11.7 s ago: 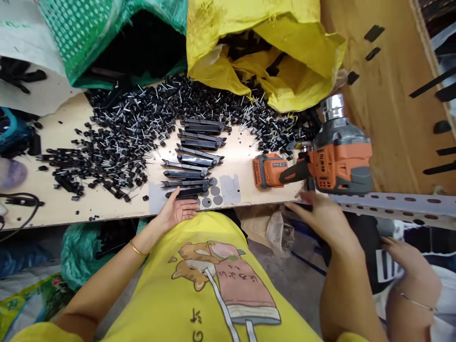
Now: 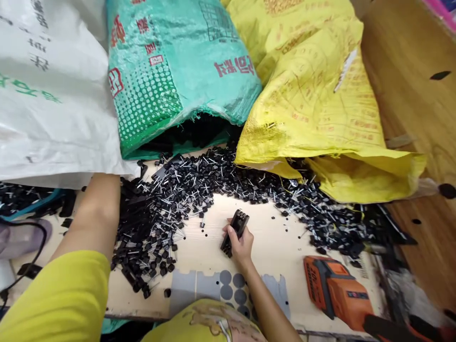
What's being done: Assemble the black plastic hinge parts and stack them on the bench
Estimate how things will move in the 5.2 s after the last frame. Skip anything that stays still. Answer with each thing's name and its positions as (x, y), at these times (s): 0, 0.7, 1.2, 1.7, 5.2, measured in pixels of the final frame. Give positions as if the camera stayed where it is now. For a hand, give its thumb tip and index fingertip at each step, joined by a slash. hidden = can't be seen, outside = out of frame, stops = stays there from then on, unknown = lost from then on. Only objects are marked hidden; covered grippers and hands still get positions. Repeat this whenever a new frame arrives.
black rectangular hinge housing: (234, 233) (230, 226) (226, 224) (225, 222) (233, 218)
right hand: (229, 227)/(228, 221) (228, 226)/(226, 220) (226, 223)/(224, 219) (226, 226)/(232, 212) unknown

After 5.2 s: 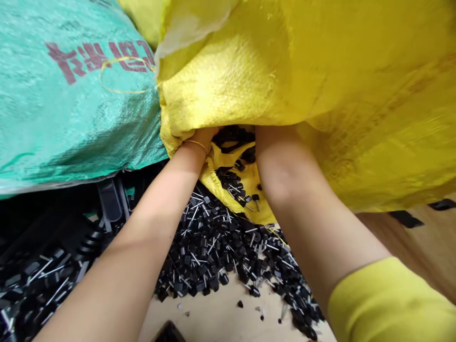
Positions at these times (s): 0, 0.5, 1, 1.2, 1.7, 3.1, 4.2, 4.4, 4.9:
black rectangular hinge housing: (168, 334) (168, 334) (168, 334) (168, 334) outside outside outside outside outside
handful of long black hinge arms: hidden (259, 160) (260, 214) (278, 247) (291, 258) stops

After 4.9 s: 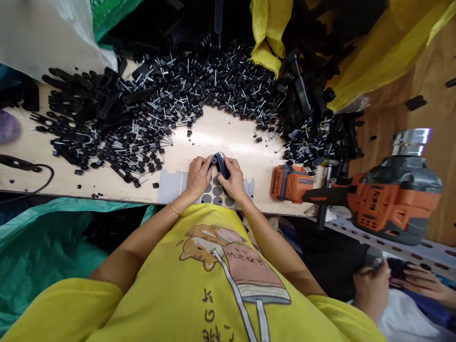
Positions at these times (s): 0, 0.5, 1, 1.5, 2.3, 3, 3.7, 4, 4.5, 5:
black rectangular hinge housing: (222, 166) (223, 165) (226, 163) (229, 157) (230, 164) (214, 164) (213, 163) (221, 175) (222, 190) (221, 195)
slim black hinge link: (212, 162) (213, 162) (216, 159) (218, 159) (213, 157) (202, 182) (205, 186) (229, 170) (231, 182) hidden
black forked hinge arm: hidden hidden hidden hidden hidden (275, 127) (233, 148) (249, 144) (242, 151) (247, 159)
left hand: (211, 167)/(213, 157) (212, 168)/(216, 158) (216, 164)/(223, 158) (217, 156)/(223, 148) (213, 160)/(219, 148) (206, 169)/(206, 163) (208, 167)/(211, 154) (218, 180)/(219, 167) (216, 195)/(223, 177) (210, 199)/(215, 181)
right hand: (222, 174)/(221, 154) (222, 176)/(222, 155) (223, 176)/(226, 153) (224, 176)/(225, 151) (249, 144)/(255, 127) (302, 138)/(297, 138) (227, 165)/(233, 169) (234, 155)/(237, 158) (232, 164)/(230, 168) (234, 162)/(230, 172)

